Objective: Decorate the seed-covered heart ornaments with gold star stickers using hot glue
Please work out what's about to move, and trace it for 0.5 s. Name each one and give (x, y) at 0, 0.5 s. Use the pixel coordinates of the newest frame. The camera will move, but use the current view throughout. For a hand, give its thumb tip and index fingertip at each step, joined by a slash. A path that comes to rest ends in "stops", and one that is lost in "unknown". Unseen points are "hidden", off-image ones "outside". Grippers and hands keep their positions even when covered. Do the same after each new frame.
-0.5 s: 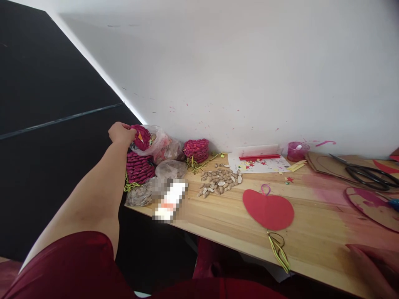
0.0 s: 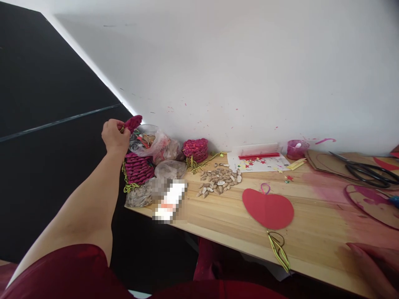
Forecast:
seed-covered heart with green loop: (133, 124) (174, 147)
left hand: (125, 129)/(121, 126) (160, 154)/(162, 150)

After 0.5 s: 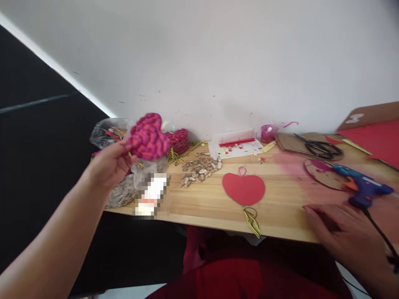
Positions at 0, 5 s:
seed-covered heart with green loop: (148, 139) (244, 185)
left hand: (132, 147)/(135, 143) (206, 192)/(219, 181)

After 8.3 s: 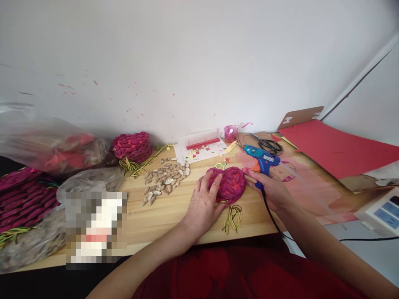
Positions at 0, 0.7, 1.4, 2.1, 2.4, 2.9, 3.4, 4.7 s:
blue hot glue gun: (263, 159) (261, 163) (257, 164) (256, 165) (256, 165) (255, 165) (255, 166) (254, 153)
left hand: (225, 202)/(223, 175) (176, 149)/(175, 144) (184, 138)/(183, 137) (193, 149)/(197, 149) (203, 148)/(206, 147) (203, 147)/(207, 148) (208, 148)/(207, 151) (235, 173)/(230, 176)
right hand: (246, 171)/(248, 168) (247, 174)/(248, 171) (244, 176)/(245, 175) (243, 177)/(243, 176) (244, 177)/(244, 176) (244, 176)/(243, 177) (245, 177)/(244, 177) (234, 172)/(238, 169)

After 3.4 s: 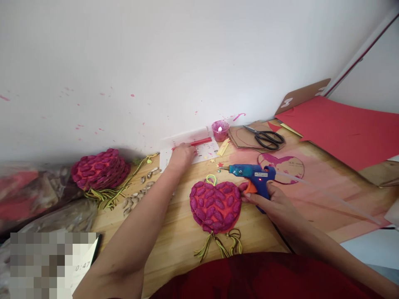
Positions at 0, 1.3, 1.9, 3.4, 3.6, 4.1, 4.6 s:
blue hot glue gun: (256, 175) (251, 168) (245, 182) (251, 180) (240, 190) (232, 197) (211, 210)
seed-covered heart with yellow loop: (216, 205) (216, 205) (216, 205) (210, 215) (199, 228) (191, 237) (172, 251)
small star sticker: hidden (222, 199) (220, 217) hidden hidden hidden hidden
left hand: (196, 153)/(196, 155) (228, 203)/(224, 201) (225, 218)/(219, 219) (194, 224)/(189, 226) (178, 241)/(175, 245) (168, 252)/(166, 253) (151, 276)/(149, 276)
right hand: (244, 191)/(243, 189) (228, 200)/(234, 190) (224, 215)/(231, 209) (237, 202)/(241, 197) (226, 217)/(226, 208) (218, 229)/(219, 215) (200, 254)/(204, 231)

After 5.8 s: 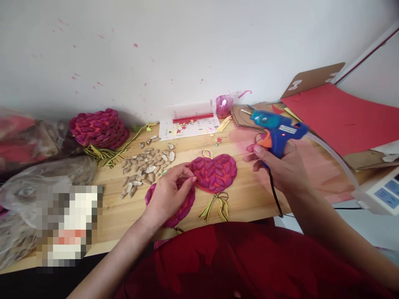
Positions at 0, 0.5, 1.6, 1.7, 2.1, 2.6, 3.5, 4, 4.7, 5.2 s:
blue hot glue gun: (279, 130) (275, 136) (231, 148) (227, 145) (223, 147) (226, 147) (222, 158) stops
small star sticker: hidden (200, 155) hidden hidden (197, 162) (197, 161) (193, 159) stops
left hand: (193, 178)/(193, 181) (197, 154)/(197, 157) (193, 166)/(196, 159) (193, 165)/(196, 159) (193, 164)/(194, 162) (193, 164)/(193, 164) (191, 159)/(189, 161) stops
right hand: (249, 146)/(255, 145) (257, 145)/(248, 152) (221, 153)/(222, 164) (218, 149)/(215, 160) (215, 151)/(214, 162) (217, 152)/(219, 164) (214, 163)/(218, 173) (214, 163)/(217, 171) (214, 164)/(219, 173) (215, 162)/(221, 173)

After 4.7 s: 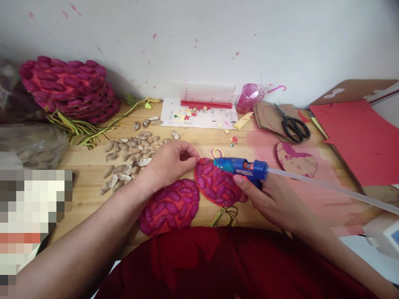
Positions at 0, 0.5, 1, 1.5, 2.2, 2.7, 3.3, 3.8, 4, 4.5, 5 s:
blue hot glue gun: (244, 169) (245, 168) (257, 160) (259, 159) (257, 158) (258, 158) (258, 158) (259, 157) (258, 157) (259, 157) (272, 156)
small star sticker: (201, 159) (201, 159) (203, 158) (208, 156) (208, 156) (208, 157) (212, 159) hidden hidden hidden hidden
left hand: (200, 161)/(198, 162) (201, 160)/(197, 161) (204, 159)/(200, 160) (208, 157)/(206, 158) (206, 157)/(206, 157) (206, 157)/(206, 157) (198, 165)/(212, 158) (198, 176)/(213, 160) (198, 176)/(213, 161) (198, 176)/(213, 162) (187, 176)/(211, 158)
right hand: (235, 176)/(233, 185) (236, 174)/(237, 185) (251, 159)/(242, 176) (254, 157)/(240, 171) (253, 157)/(241, 171) (253, 156)/(240, 170) (253, 156)/(242, 171) (255, 156)/(244, 173) (253, 156)/(244, 173) (253, 156)/(243, 173) (274, 152)/(252, 161)

